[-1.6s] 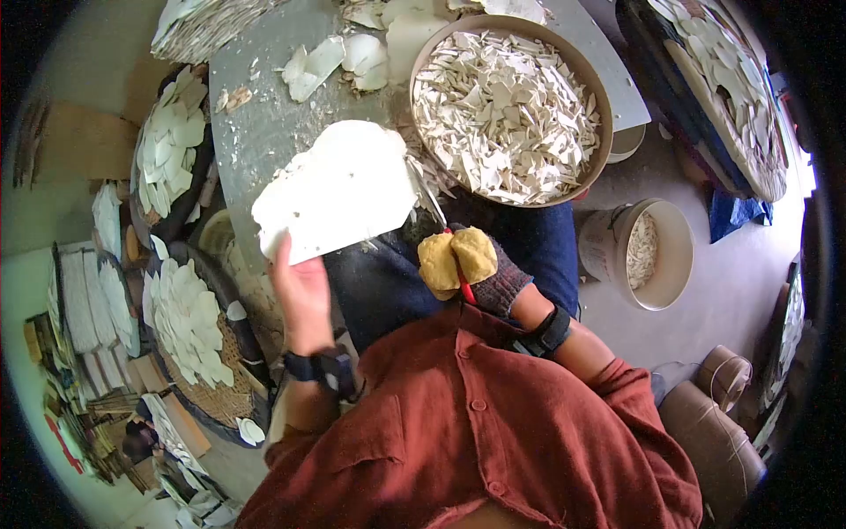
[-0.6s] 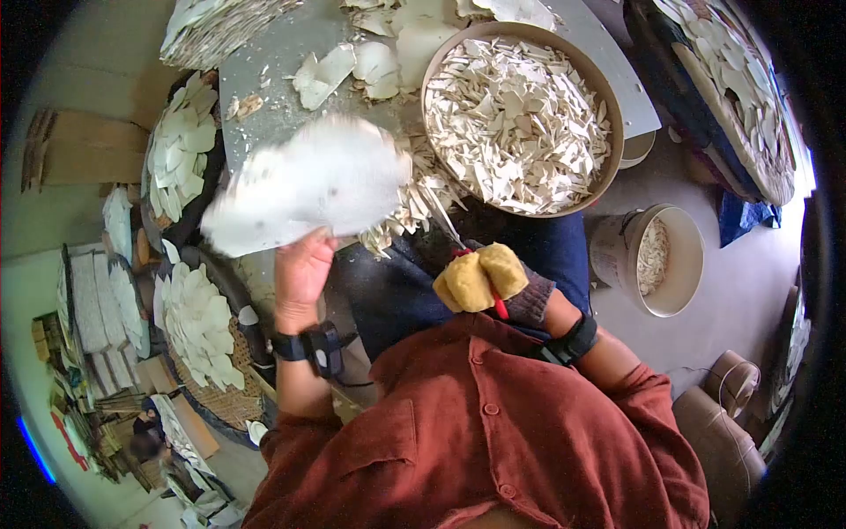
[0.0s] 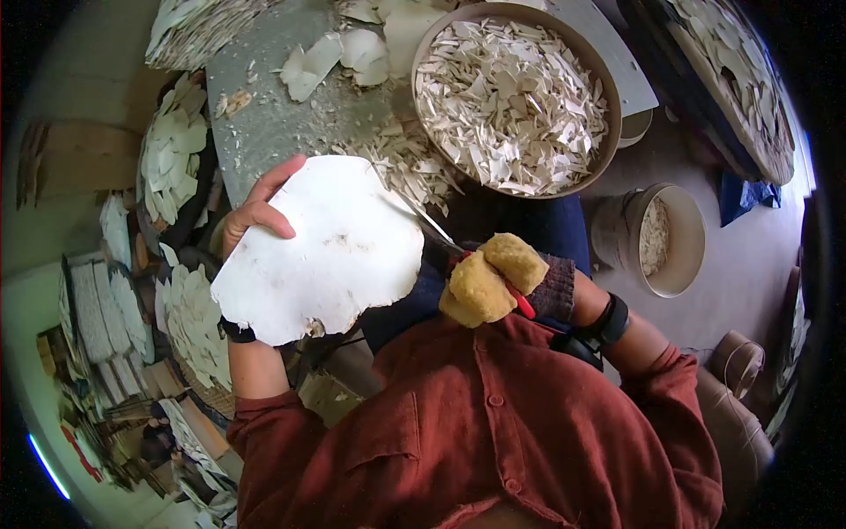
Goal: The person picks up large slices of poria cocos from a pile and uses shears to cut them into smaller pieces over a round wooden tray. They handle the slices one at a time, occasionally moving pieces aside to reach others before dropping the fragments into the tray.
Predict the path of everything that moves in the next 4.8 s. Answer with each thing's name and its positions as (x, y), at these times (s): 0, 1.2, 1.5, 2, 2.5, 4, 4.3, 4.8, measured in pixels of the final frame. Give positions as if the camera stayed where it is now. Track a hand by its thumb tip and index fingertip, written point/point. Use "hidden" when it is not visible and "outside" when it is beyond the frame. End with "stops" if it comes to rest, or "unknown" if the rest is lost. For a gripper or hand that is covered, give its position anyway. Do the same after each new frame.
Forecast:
large white poria slice: (324, 249) (359, 201) (348, 199) (350, 197) (344, 197) (359, 186) (360, 183) (373, 188)
red shears with yellow padded handles: (459, 251) (452, 212) (448, 217) (448, 212) (448, 217) (453, 236) stops
left hand: (295, 231)/(289, 233) (373, 247)/(364, 226) (367, 234)/(326, 218) (367, 235)/(324, 210) (355, 232)/(319, 201) (343, 220)/(313, 182) (340, 215)/(314, 173) (348, 218)/(332, 168)
right hand: (483, 281)/(462, 271) (440, 249)/(435, 235) (439, 250)/(431, 241) (436, 255)/(429, 236) (443, 239)/(430, 242) (446, 272)/(438, 267) (448, 274)/(441, 269) (469, 258)/(456, 258)

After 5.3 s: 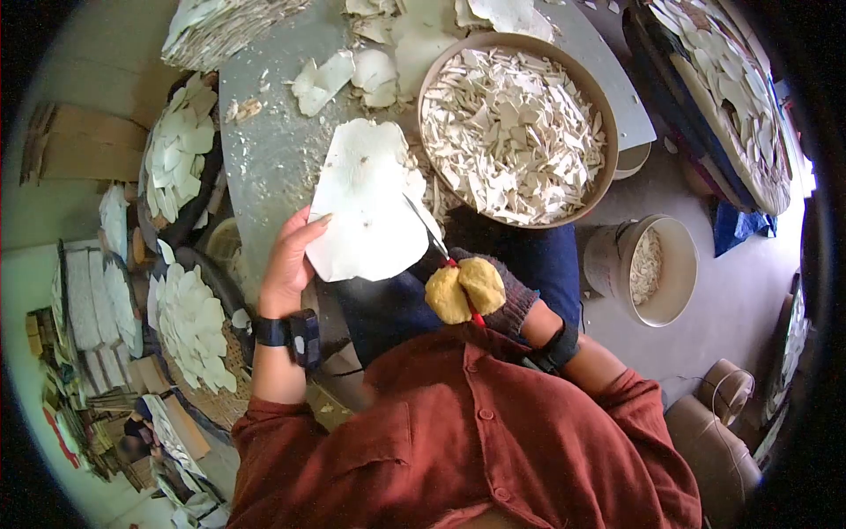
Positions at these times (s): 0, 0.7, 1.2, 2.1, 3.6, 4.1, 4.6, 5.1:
large white poria slice: (366, 202) (338, 188) (348, 193) (356, 187) (341, 205) (353, 209) (347, 199) (331, 223)
red shears with yellow padded handles: (447, 258) (449, 248) (439, 254) (437, 249) (446, 229) (452, 230) (445, 226) (424, 234)
left hand: (329, 220)/(337, 197) (298, 203)/(306, 202) (317, 210)/(289, 176) (341, 201)/(298, 176) (323, 254)/(290, 234) (341, 254)/(294, 233) (327, 236)/(286, 212) (309, 261)/(273, 232)
right hand: (457, 270)/(442, 274) (467, 263)/(450, 263) (445, 283)/(434, 281) (444, 265)/(426, 266) (445, 253)/(432, 252) (432, 268)/(428, 248) (434, 276)/(430, 254) (425, 255)/(411, 262)

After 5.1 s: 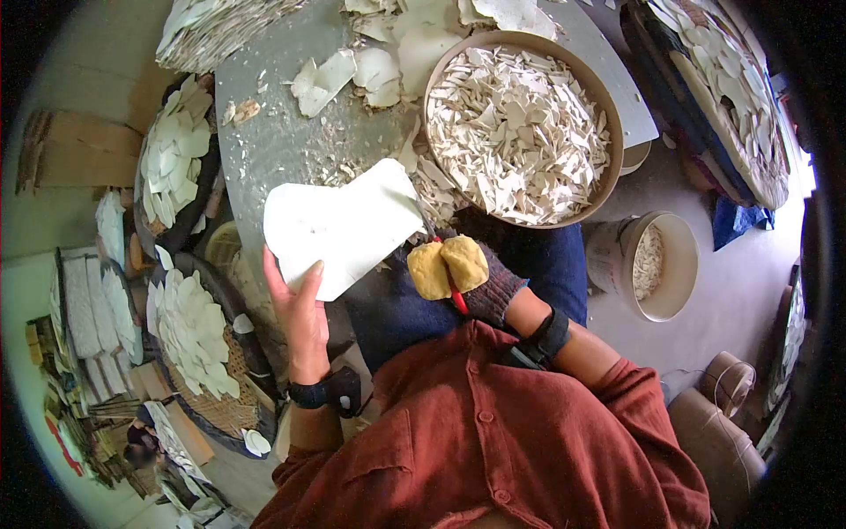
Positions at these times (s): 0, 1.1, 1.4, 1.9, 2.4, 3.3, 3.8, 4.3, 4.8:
large white poria slice: (338, 227) (319, 239) (317, 221) (339, 240) (342, 237) (367, 253) (389, 239) (374, 226) (355, 218)
red shears with yellow padded handles: (434, 237) (451, 257) (456, 248) (463, 255) (451, 260) (438, 276) (436, 279) (438, 270) (431, 273)
left hand: (317, 268)/(278, 238) (271, 256)/(274, 231) (266, 272)/(278, 266) (303, 265)/(273, 225) (307, 254)/(293, 230) (347, 259)/(343, 223) (364, 234)/(367, 214) (360, 225)/(355, 212) (346, 221)/(340, 206)
right hand: (435, 258)/(421, 265) (457, 283)/(447, 278) (460, 270)/(452, 270) (475, 268)/(462, 272) (471, 294)/(452, 274) (457, 317)/(438, 298) (438, 337)/(431, 325) (479, 330)/(443, 296) (444, 315)/(427, 299)

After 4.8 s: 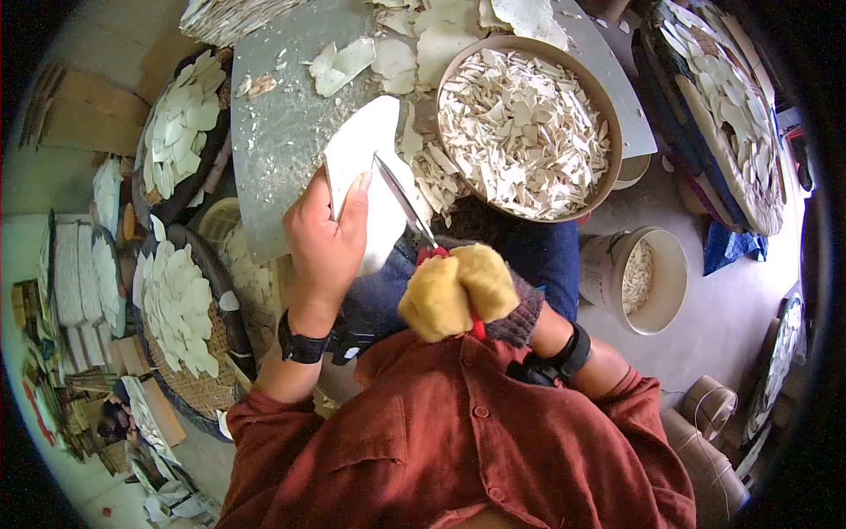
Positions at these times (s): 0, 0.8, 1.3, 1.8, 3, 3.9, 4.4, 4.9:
large white poria slice: (368, 179) (387, 197) (381, 202) (374, 205) (370, 172) (368, 158) (379, 170) (331, 237)
red shears with yellow padded handles: (432, 245) (429, 246) (443, 243) (439, 249) (422, 246) (440, 220) (452, 230) (413, 267)
left hand: (359, 179)/(354, 166) (354, 184)/(357, 169) (361, 187)/(362, 178) (354, 198)/(353, 185) (355, 198)/(353, 184) (352, 176)/(350, 162) (359, 194)/(356, 180) (306, 247)/(297, 222)
right hand: (442, 287)/(425, 271) (437, 297)/(433, 288) (469, 285)/(442, 255) (473, 305)/(448, 268) (458, 290)/(429, 272) (471, 281)/(453, 248) (464, 273)/(458, 245) (470, 275)/(429, 272)

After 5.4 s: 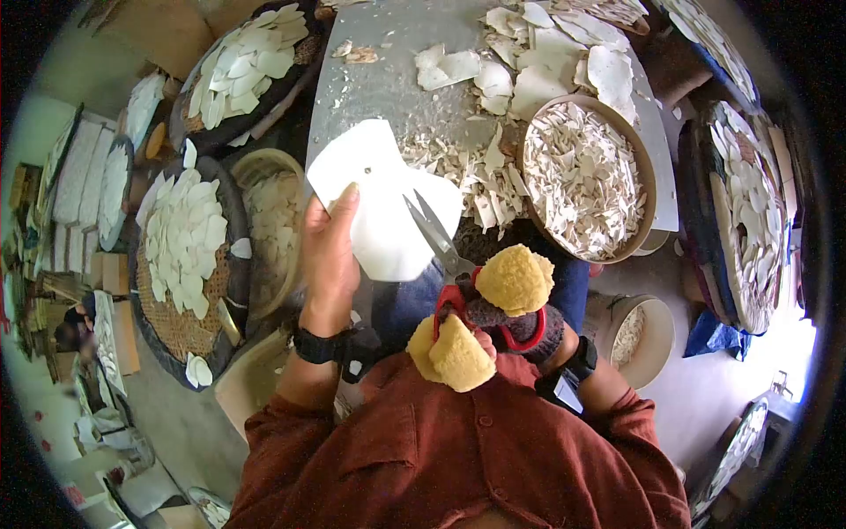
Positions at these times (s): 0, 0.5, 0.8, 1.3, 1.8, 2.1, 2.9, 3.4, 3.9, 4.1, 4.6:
large white poria slice: (386, 201) (430, 198) (488, 195) (489, 199) (488, 206) (473, 214) (424, 272) (253, 3) hidden hidden hidden
red shears with yellow padded handles: (455, 266) (462, 257) (505, 256) (494, 285) (530, 276) (543, 267) (507, 283) (506, 267) (517, 267) (510, 258) (495, 233)
narrow pointed poria offcut: (494, 153) (494, 153) (494, 153) (494, 153) (494, 153) (494, 153) (494, 153) (494, 153) (497, 146) (480, 141) (476, 187)
left hand: (353, 190)/(355, 174) (406, 184)/(407, 167) (461, 182)/(460, 163) (463, 171)/(464, 154) (465, 180)/(467, 161) (452, 185)/(454, 166) (436, 229)/(448, 212) (286, 55)/(298, 54) (497, 158)/(487, 148) (470, 140)/(471, 142) (469, 183)/(465, 173)
right hand: (480, 291)/(445, 317) (484, 301)/(461, 285) (501, 310)/(483, 292) (520, 325)/(506, 293) (541, 327)/(533, 297) (531, 324)/(524, 296) (515, 303)/(502, 298) (511, 285)/(504, 286) (516, 276)/(510, 268) (512, 276)/(505, 273) (497, 249)/(487, 242)

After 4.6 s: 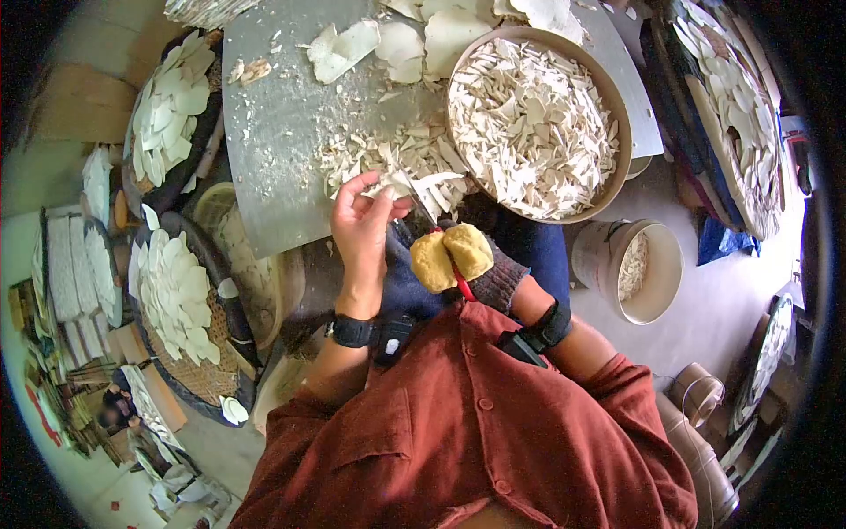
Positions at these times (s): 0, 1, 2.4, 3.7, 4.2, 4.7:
red shears with yellow padded handles: (438, 230) (436, 274) (457, 275) (459, 222) (472, 228) (464, 247)
narrow pointed poria offcut: (400, 186) (354, 174) hidden hidden hidden hidden
small white poria fragment: hidden hidden (405, 167) (424, 185) (434, 148) hidden
left hand: (386, 189)/(382, 176) (353, 183)/(342, 165) (406, 164)/(402, 161) (419, 175)/(418, 166) (436, 136)/(435, 129) (418, 33)/(402, 27)
right hand: (444, 248)/(431, 242) (446, 290)/(442, 280) (472, 289)/(466, 284) (475, 233)/(460, 232) (469, 257)/(460, 253) (466, 268)/(465, 269)

